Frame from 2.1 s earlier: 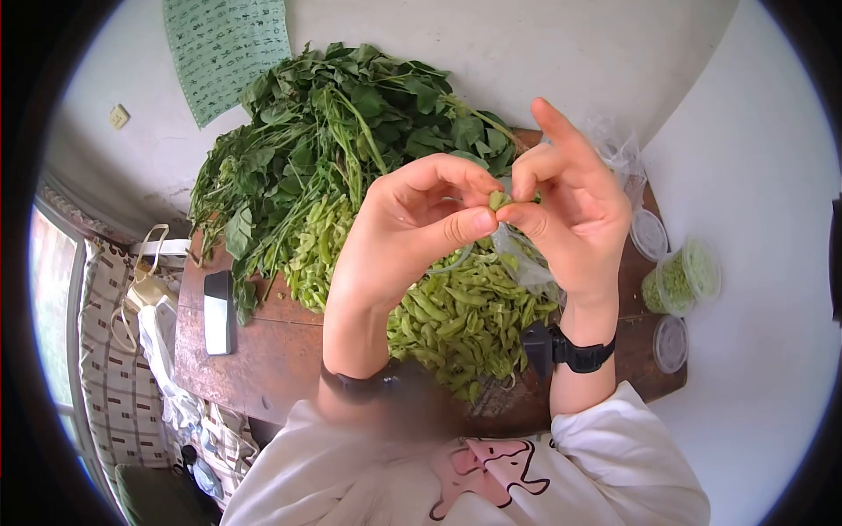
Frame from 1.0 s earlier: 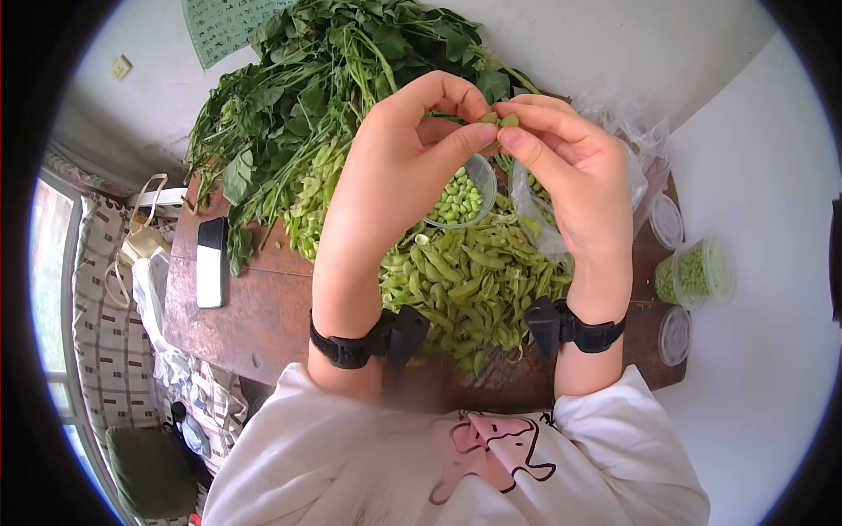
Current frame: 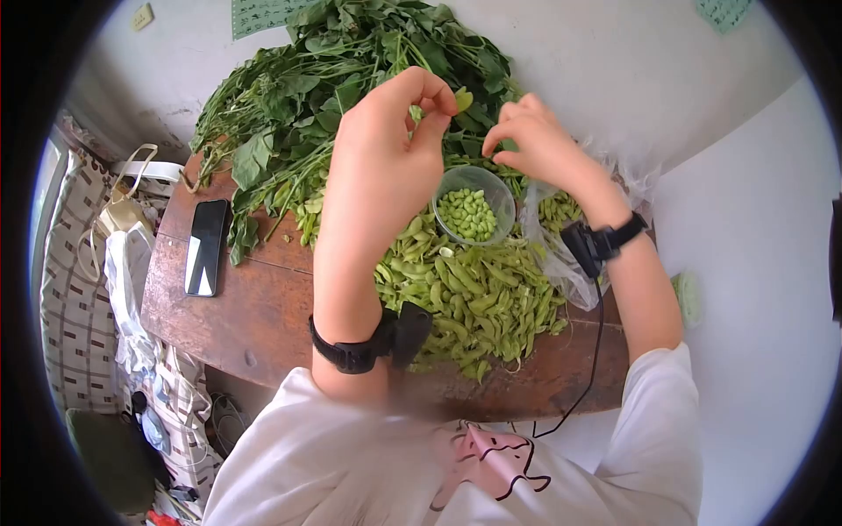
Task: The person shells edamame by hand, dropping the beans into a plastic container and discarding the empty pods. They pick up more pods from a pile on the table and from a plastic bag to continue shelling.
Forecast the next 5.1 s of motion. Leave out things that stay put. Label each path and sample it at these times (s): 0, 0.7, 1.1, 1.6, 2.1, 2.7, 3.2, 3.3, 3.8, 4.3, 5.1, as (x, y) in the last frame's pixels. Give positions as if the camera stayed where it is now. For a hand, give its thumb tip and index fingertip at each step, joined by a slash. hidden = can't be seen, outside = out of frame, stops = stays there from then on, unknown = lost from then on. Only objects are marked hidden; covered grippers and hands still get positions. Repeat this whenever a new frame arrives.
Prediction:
green edamame pod: (460, 101) (441, 85) (434, 85) (443, 84) (482, 98) (581, 174) (578, 165) (575, 166) (579, 162) (581, 167) (588, 163)
left hand: (439, 119)/(443, 105) (421, 106)/(418, 96) (420, 104)/(416, 90) (425, 105)/(422, 96) (456, 111)/(439, 81) (566, 183)/(551, 151) (567, 175)/(557, 164) (568, 172)/(559, 163) (563, 170)/(548, 158) (575, 181)/(569, 161) (583, 164)/(573, 161)
right hand: (501, 143)/(492, 137) (477, 159)/(471, 157) (471, 157)/(473, 155) (477, 156)/(477, 153) (501, 210)/(489, 184) (602, 175)/(584, 145) (590, 174)/(581, 160) (586, 178)/(577, 164) (592, 170)/(590, 161) (595, 183)/(590, 175) (612, 162)/(589, 166)

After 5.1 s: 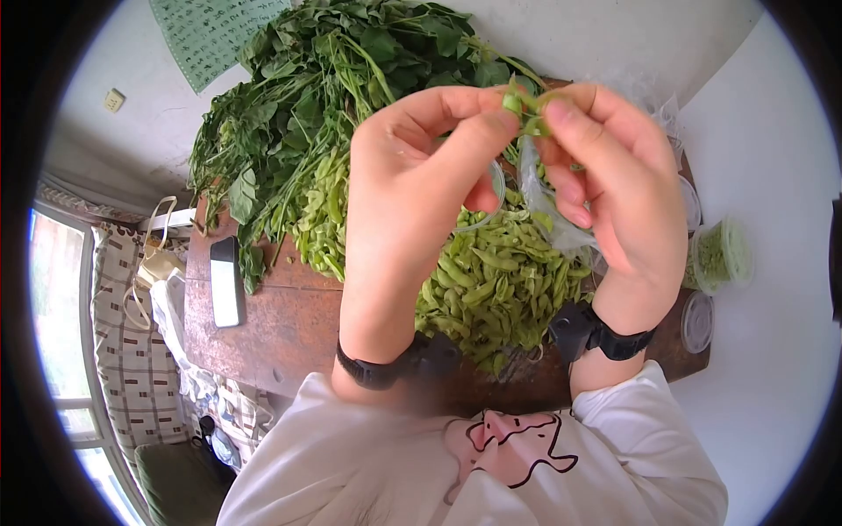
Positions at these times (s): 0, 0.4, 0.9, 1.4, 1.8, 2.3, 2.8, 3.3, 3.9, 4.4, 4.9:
green edamame pod: (525, 109) (500, 123) (508, 114) (518, 106) (522, 127) (534, 129) hidden hidden hidden hidden hidden
left hand: (512, 113)/(512, 112) (482, 133)/(471, 123) (492, 127)/(474, 114) (497, 122)/(492, 98) (497, 140)/(500, 114) (476, 135)/(500, 122) (440, 176)/(432, 174) (444, 215)/(420, 195) (439, 220)/(415, 191) (438, 220)/(416, 183) (494, 176)/(474, 114)
right hand: (553, 98)/(531, 113) (516, 129)/(506, 92) (510, 126)/(526, 115) (528, 117)/(540, 122) (529, 143)/(545, 150) (549, 145)/(564, 144) (584, 189)/(569, 174) (632, 177)/(629, 159) (588, 179)/(585, 169) (599, 183)/(606, 176) (523, 172)/(538, 156)

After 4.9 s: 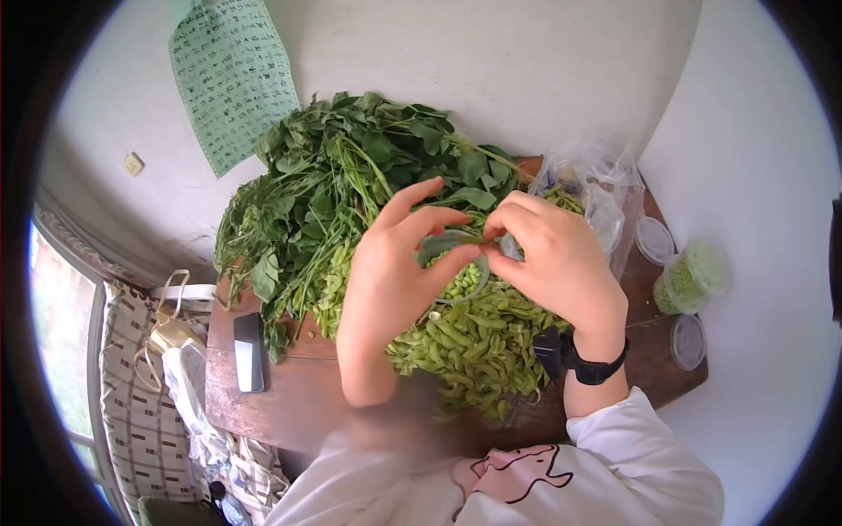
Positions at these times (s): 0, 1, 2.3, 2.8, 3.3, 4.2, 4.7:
small green edamame pod: (484, 245) (488, 224) (489, 250) (488, 213) (480, 208) (471, 203) (479, 212)
left hand: (472, 255)/(454, 212) (479, 242)/(484, 231) (475, 271)/(474, 280) (480, 236)/(483, 238) (486, 224)/(480, 198) (473, 217)/(455, 203) (472, 221)/(462, 213)
right hand: (493, 250)/(502, 236) (495, 231)/(500, 205) (485, 261)/(468, 216) (486, 225)/(483, 154) (483, 217)/(496, 135) (477, 200)/(472, 148) (484, 203)/(467, 187)

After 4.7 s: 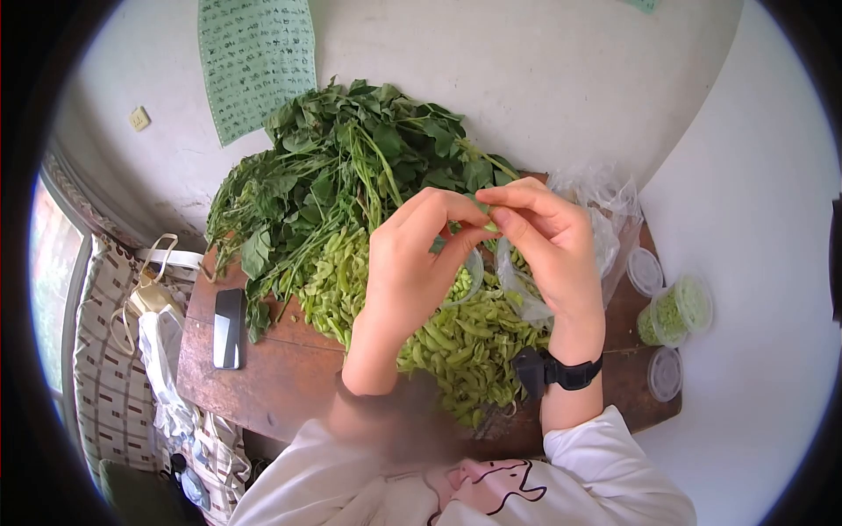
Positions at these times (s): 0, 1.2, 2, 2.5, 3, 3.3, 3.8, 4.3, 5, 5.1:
small green edamame pod: (488, 220) (485, 284) (463, 239) (440, 228) (455, 233) (464, 236) (480, 241) (435, 233) (440, 235) (431, 233)
left hand: (480, 227)/(472, 218) (468, 288)/(464, 273) (449, 257)/(437, 241) (429, 240)/(424, 222) (427, 332)/(487, 252) (449, 460)/(615, 271) (418, 202)/(426, 171) (383, 203)/(380, 191) (424, 223)/(419, 209) (410, 223)/(405, 211)
right hand: (495, 212)/(480, 193) (494, 288)/(488, 263) (478, 240)/(480, 226) (553, 178)/(492, 191) (562, 229)/(550, 257) (549, 228)/(623, 240) (453, 241)/(539, 244) (409, 247)/(477, 251) (455, 262)/(512, 226) (456, 259)/(513, 228)

